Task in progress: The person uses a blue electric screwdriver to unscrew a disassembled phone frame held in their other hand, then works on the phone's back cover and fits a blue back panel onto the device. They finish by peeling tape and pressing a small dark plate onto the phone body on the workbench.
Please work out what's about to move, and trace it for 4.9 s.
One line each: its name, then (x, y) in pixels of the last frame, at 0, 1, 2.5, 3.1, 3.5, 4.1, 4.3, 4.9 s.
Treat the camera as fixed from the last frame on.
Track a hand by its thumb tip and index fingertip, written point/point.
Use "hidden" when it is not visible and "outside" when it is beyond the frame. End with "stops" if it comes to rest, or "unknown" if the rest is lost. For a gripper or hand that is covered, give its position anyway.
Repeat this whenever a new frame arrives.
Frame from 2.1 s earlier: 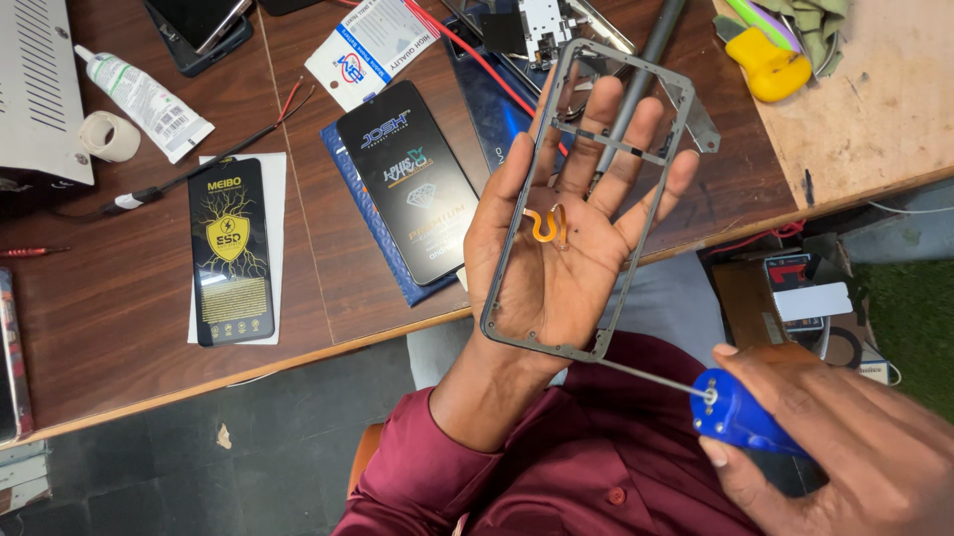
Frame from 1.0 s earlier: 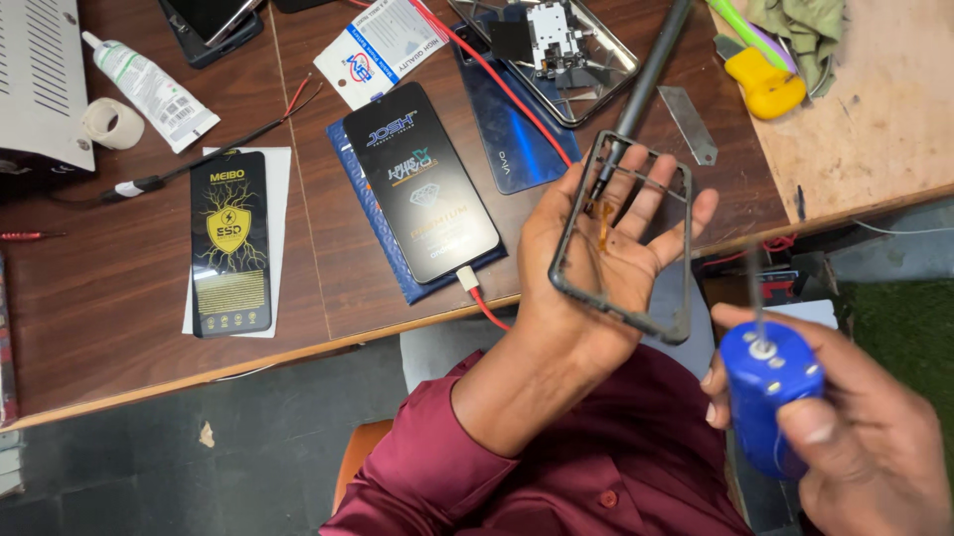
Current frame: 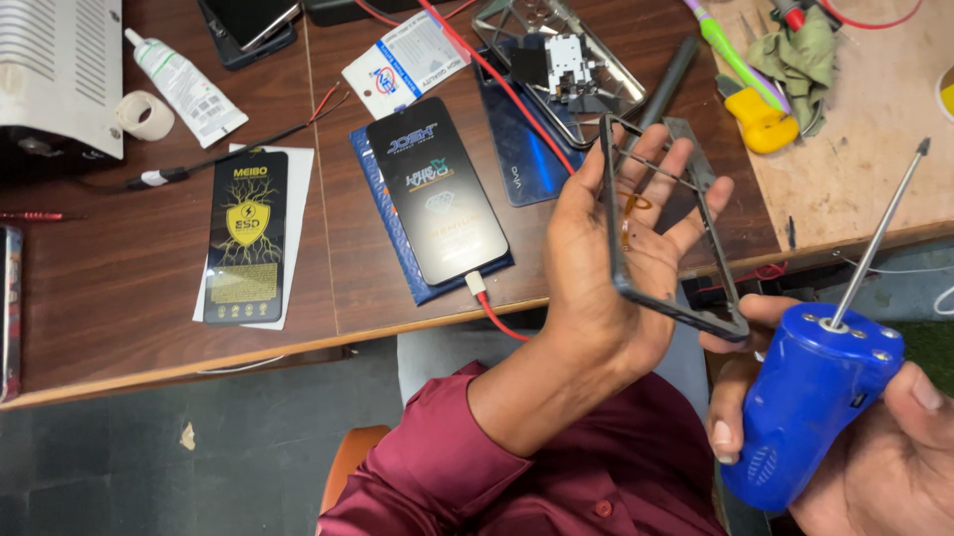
hollow dark phone frame: (668, 231) (731, 191) (660, 241) (643, 249) (618, 225) (606, 220) (615, 217) (623, 241)
blue electric screwdriver: (809, 399) (812, 423) (753, 361) (749, 367) (759, 353) (735, 405) (728, 411) (728, 410)
left hand: (590, 148)/(631, 133) (655, 174)/(681, 83) (649, 212)/(708, 182) (650, 218)/(705, 196) (637, 205)/(691, 197) (633, 201)/(690, 177) (641, 196)/(696, 182) (655, 213)/(696, 177)
right hand: (921, 376)/(760, 311) (888, 473)/(770, 357) (739, 381)/(759, 311) (736, 383)/(756, 313) (744, 377)/(766, 305) (728, 418)/(735, 340) (723, 436)/(730, 358) (718, 428)/(719, 345)

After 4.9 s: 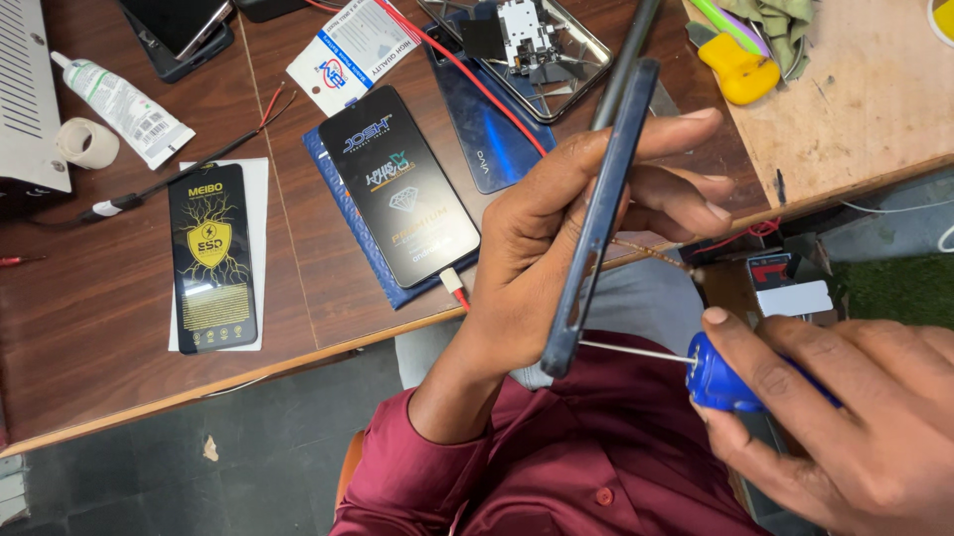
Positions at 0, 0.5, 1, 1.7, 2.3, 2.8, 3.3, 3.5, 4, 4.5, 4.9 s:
hollow dark phone frame: (601, 219) (556, 256) (591, 276) (641, 310) (683, 305) (676, 311) (700, 236) (687, 229) (677, 224) (686, 223) (678, 222)
blue electric screwdriver: (730, 377) (842, 329) (837, 323) (868, 326) (906, 266) (909, 265) (871, 344) (798, 338) (803, 337) (814, 338) (814, 342)
left hand: (630, 186)/(672, 140) (585, 180)/(644, 154) (631, 225)/(696, 204) (677, 244)/(720, 192) (683, 245)/(714, 181) (674, 246)/(711, 185) (655, 217)/(659, 165) (636, 212)/(636, 165) (620, 206)/(617, 161) (620, 208)/(621, 160) (602, 212)/(609, 163)
right hand: (722, 395)/(716, 312) (870, 341)/(797, 256) (860, 327)/(797, 264) (875, 333)/(840, 253) (860, 309)/(838, 265) (858, 288)/(915, 172) (801, 365)/(813, 302) (736, 341)/(753, 303) (734, 340)/(753, 307) (743, 339)/(762, 309) (745, 346)/(761, 314)

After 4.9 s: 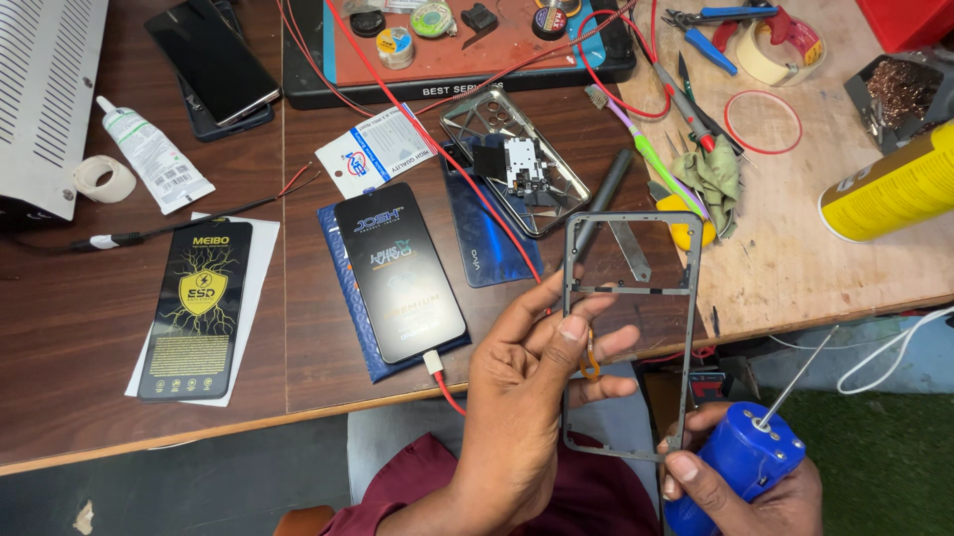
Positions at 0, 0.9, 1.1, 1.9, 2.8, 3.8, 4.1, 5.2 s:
hollow dark phone frame: (630, 335) (566, 396) (566, 396) (577, 412) (570, 409) (574, 414) (570, 428) (538, 376)
blue electric screwdriver: (741, 462) (773, 445) (768, 450) (680, 418) (678, 417) (644, 450) (650, 445) (658, 475)
left hand: (570, 319)/(579, 276) (436, 280)/(579, 249) (435, 279)/(574, 248) (460, 364)/(563, 278) (450, 370)/(559, 278) (468, 346)/(566, 262) (460, 319)/(600, 279) (447, 238)/(565, 227)
right hand: (682, 458)/(697, 429) (795, 443)/(748, 367) (800, 450)/(739, 370) (647, 421)/(680, 345) (647, 423)/(684, 349) (610, 456)/(645, 371) (619, 451)/(648, 366) (652, 493)/(644, 397)

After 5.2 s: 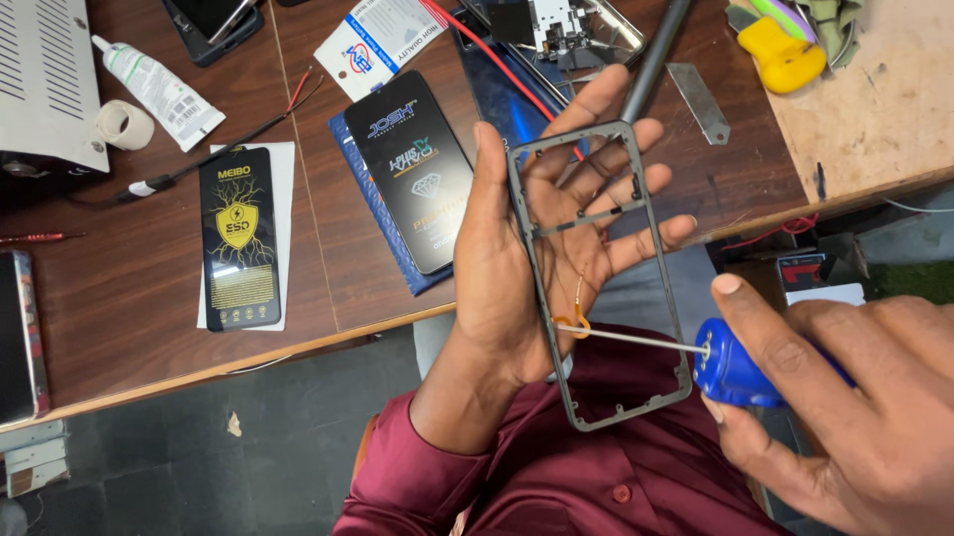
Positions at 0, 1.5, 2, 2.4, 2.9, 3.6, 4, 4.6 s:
hollow dark phone frame: (599, 275) (830, 82) outside outside outside stops
blue electric screwdriver: (742, 368) outside (689, 87) (690, 66) (832, 120) (808, 51) (800, 82) (800, 82)
left hand: (472, 128)/(616, 92) (384, 228)/(460, 115) (227, 284)/(298, 188) (215, 286)/(287, 196) (385, 239)/(371, 204) (409, 239)/(403, 201) (495, 202)/(493, 169) (512, 75)/(466, 35)
right hand: (736, 387)/(725, 285) outside (704, 82)/(702, 56) (643, 106)/(674, 71) (806, 85)/(804, 65) (764, 79)/(830, 37) (620, 137)/(638, 97) (569, 185)/(571, 135)

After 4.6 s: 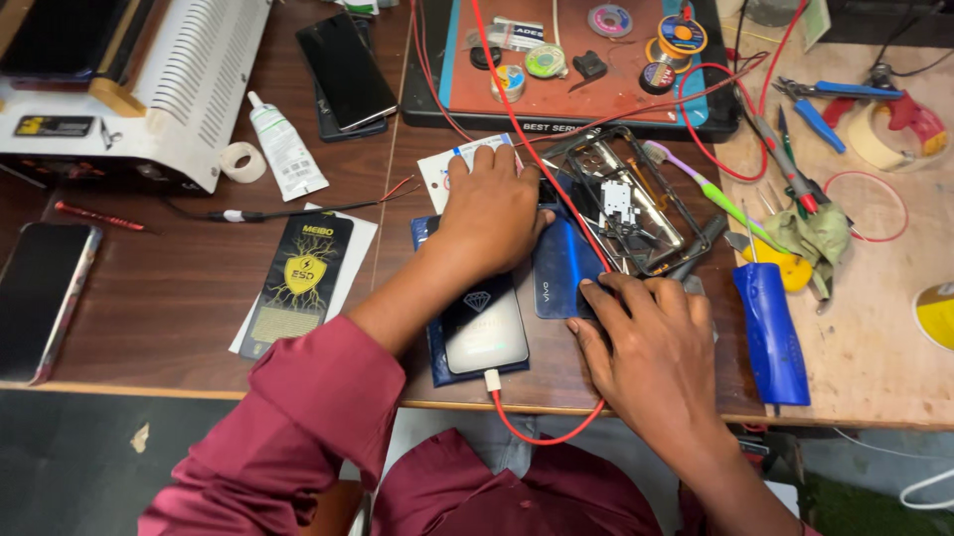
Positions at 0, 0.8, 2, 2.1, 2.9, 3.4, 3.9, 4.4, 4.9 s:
blue electric screwdriver: (771, 328) (771, 328) (771, 328) (771, 328) (771, 328) (773, 306) (805, 421) (690, 407) (677, 411)
blue phone back cover with black inner side: (568, 261) (567, 250) (646, 282) (652, 294) (593, 337) (575, 347) (563, 304) (584, 328) (589, 345)
left hand: (550, 220)/(524, 179) (532, 153)/(529, 165) (607, 310)/(594, 252) (608, 323)/(601, 261) (597, 325)/(664, 303) (488, 258)/(642, 294) (490, 225)/(627, 242) (513, 253)/(631, 261) (518, 263)/(639, 280)
right hand: (574, 326)/(587, 287) (552, 325)/(582, 273) (694, 382)/(673, 361) (697, 405)/(679, 385) (768, 366)/(749, 352) (759, 308)/(799, 292) (855, 394)/(804, 362) (669, 409)/(704, 352) (650, 411)/(686, 353)

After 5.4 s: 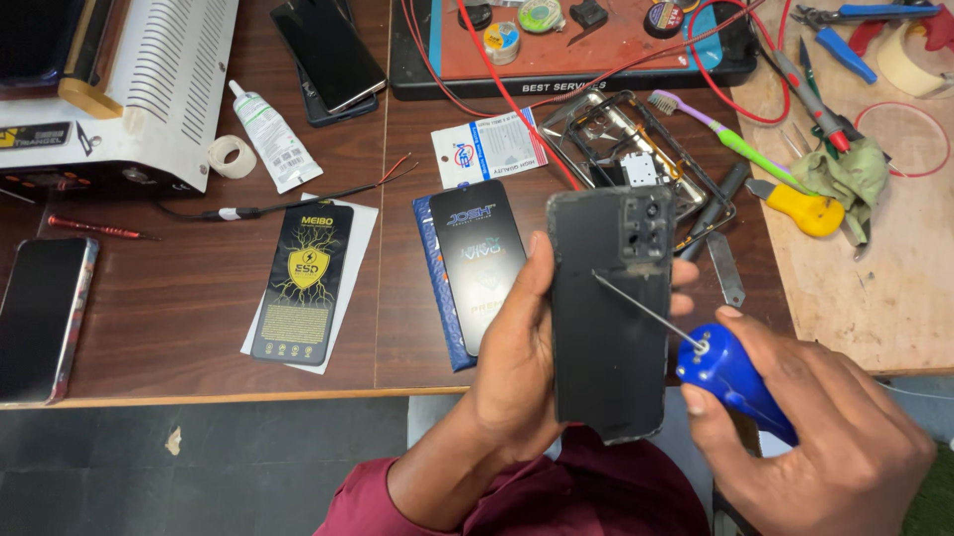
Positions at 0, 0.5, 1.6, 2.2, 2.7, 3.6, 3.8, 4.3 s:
blue electric screwdriver: (730, 380) (734, 435) (749, 426) (747, 436) (761, 424) (764, 431) (756, 434) (758, 437)
blue phone back cover with black inner side: (610, 313) (513, 253) (519, 251) (530, 250) (537, 251) (543, 254) (538, 251) (548, 254)
left hand: (525, 231)/(656, 237) (387, 216)/(529, 162) (406, 203)/(550, 158) (420, 191)/(561, 159) (433, 189)/(578, 159) (441, 192)/(581, 163) (437, 189)/(576, 163) (447, 192)/(585, 169)
right hand: (700, 378)/(736, 321) (713, 436)/(741, 373) (725, 432)/(750, 373) (726, 442)/(749, 379) (736, 428)/(763, 371) (729, 427)/(759, 369) (733, 436)/(760, 378) (728, 440)/(755, 382)

